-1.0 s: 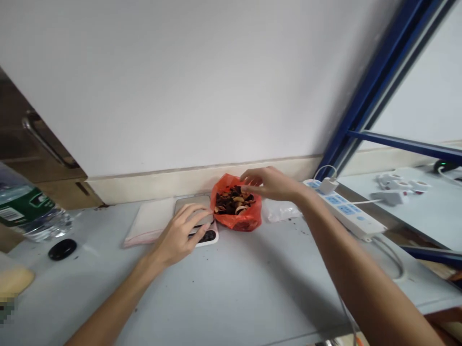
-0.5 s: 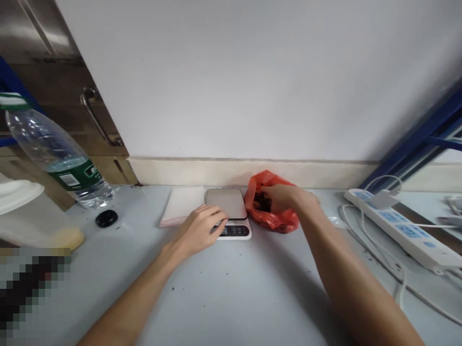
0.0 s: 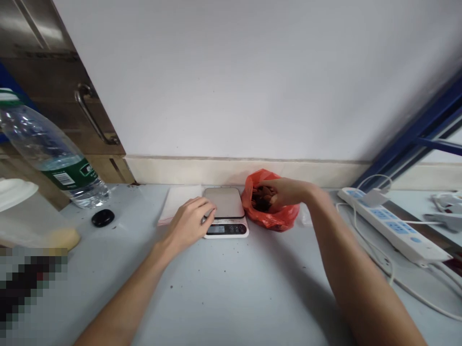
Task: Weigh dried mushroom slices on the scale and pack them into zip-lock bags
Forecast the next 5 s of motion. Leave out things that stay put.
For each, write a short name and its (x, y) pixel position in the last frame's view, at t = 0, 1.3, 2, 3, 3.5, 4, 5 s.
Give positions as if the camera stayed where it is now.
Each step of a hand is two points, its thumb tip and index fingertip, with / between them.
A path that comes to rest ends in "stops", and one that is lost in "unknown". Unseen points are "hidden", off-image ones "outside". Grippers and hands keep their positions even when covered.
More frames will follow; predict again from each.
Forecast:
handful of dried mushroom slices: (264, 198) (267, 196) (221, 195) (223, 202) stops
left hand: (212, 209)/(216, 216) (207, 207)/(212, 213) (204, 205)/(211, 209) (209, 210)/(211, 209) (196, 208)/(200, 209) (193, 219)/(196, 211) (211, 218)/(220, 213)
right hand: (275, 207)/(255, 190) (270, 201)/(265, 195) (222, 203)/(216, 197) (234, 203)/(225, 191) (265, 196)/(260, 195) (249, 187)/(240, 185) (235, 201)/(223, 197)

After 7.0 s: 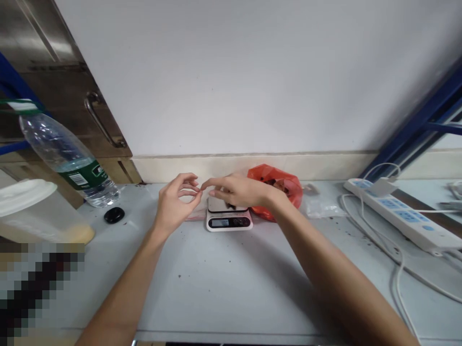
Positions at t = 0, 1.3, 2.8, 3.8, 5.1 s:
clear zip-lock bag: (195, 202) (205, 194) (210, 194) (232, 206) (233, 209)
handful of dried mushroom slices: (231, 205) (231, 205) (218, 187) (229, 223) (227, 228)
left hand: (200, 192)/(198, 181) (213, 208)/(209, 167) (217, 204)/(210, 173) (217, 184)/(218, 188) (217, 194)/(217, 202)
right hand: (210, 193)/(201, 192) (217, 189)/(217, 188) (233, 169)/(238, 170) (239, 188)/(245, 184) (255, 187)/(258, 191)

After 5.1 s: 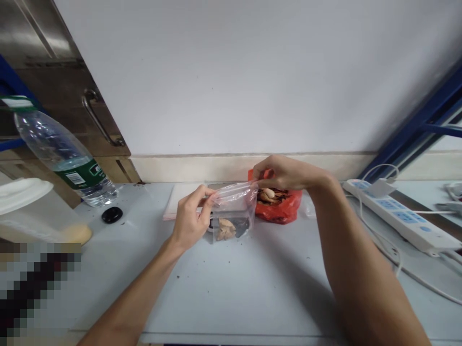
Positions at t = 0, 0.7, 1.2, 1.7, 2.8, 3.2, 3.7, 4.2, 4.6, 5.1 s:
clear zip-lock bag: (232, 210) (315, 151) (323, 203) stops
handful of dried mushroom slices: (227, 229) (288, 151) hidden hidden hidden hidden hidden hidden hidden hidden
handful of dried mushroom slices: hidden hidden hidden (268, 187) (228, 198) stops
dark dried mushroom slices: hidden hidden hidden hidden hidden hidden (264, 177) (240, 177) (230, 184) (225, 190)
left hand: (216, 194)/(216, 202) (268, 182)/(273, 177) (258, 211)/(260, 200) (226, 208)/(228, 203) (199, 204)/(204, 202) (205, 204)/(207, 204) (206, 205)/(208, 203) (206, 206)/(209, 204) (207, 207)/(211, 205) (209, 209)/(211, 207)
right hand: (254, 187)/(258, 192) (320, 162)/(298, 152) (305, 185)/(296, 182) (262, 194)/(261, 195) (256, 177)/(252, 180) (262, 200)/(262, 202) (267, 189)/(256, 184) (247, 189)/(233, 181) (239, 201)/(230, 193) (236, 200)/(222, 195)

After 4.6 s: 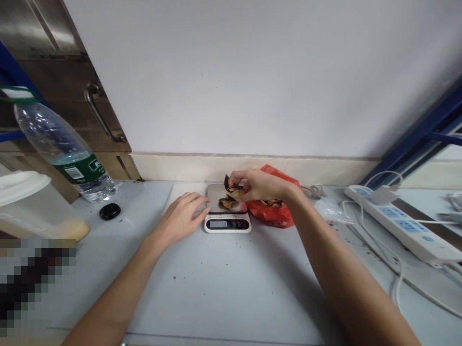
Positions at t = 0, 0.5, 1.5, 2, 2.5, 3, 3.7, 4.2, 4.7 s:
dark dried mushroom slices: (231, 185) (225, 190) (223, 191) (223, 191) (223, 192) (223, 181) hidden hidden hidden
small tan mushroom slice: hidden hidden (216, 253) (216, 253) (216, 253) (216, 253) (217, 223) (225, 189) hidden
left hand: (207, 207)/(211, 206) (208, 209)/(211, 208) (215, 212)/(222, 200) (214, 211)/(215, 205) (214, 209)/(216, 196) (214, 219)/(215, 217) (220, 227)/(220, 232) (226, 185)/(226, 188) (200, 198)/(200, 203)
right hand: (239, 203)/(231, 194) (236, 202)/(223, 196) (239, 191)/(237, 189) (272, 187)/(258, 179) (230, 185)/(224, 183) (225, 182)/(223, 184) (280, 196)/(276, 199) (271, 200)/(273, 198) (264, 198)/(264, 198)

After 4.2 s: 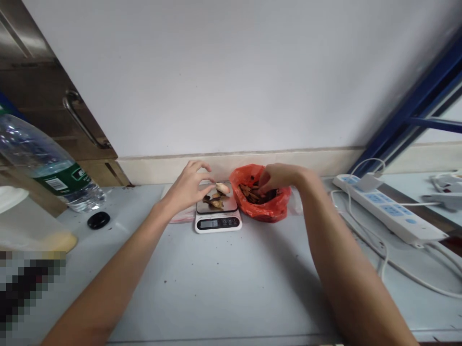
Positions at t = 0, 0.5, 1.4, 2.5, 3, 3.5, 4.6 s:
left hand: (213, 185)/(214, 187) (188, 200)/(190, 205) (187, 203)/(190, 209) (173, 200)/(176, 202) (171, 191)/(181, 192) (186, 197)/(193, 196) (189, 199)/(196, 198)
right hand: (259, 196)/(261, 194) (253, 195)/(253, 195) (237, 191)/(239, 193) (269, 183)/(256, 183) (270, 184)/(261, 184) (258, 196)/(261, 195) (255, 183)/(260, 187)

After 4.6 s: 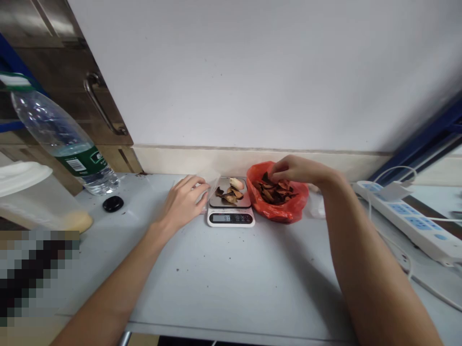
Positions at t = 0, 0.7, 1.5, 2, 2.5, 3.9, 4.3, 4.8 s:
clear zip-lock bag: (198, 195) (199, 194) (192, 182) (195, 199) (196, 199) (197, 193) (203, 196) (204, 194)
handful of dried mushroom slices: (231, 192) (231, 192) (231, 192) (227, 191) (225, 190) (220, 188) (228, 187) (221, 190)
left hand: (204, 190)/(210, 191) (201, 184)/(195, 176) (211, 195)/(198, 156) (207, 219)/(208, 178) (211, 210)/(209, 173) (215, 199)/(197, 155) (218, 212)/(210, 166) (219, 207)/(205, 162)
right hand: (273, 180)/(278, 184) (214, 185)/(219, 196) (209, 171)/(219, 170) unknown

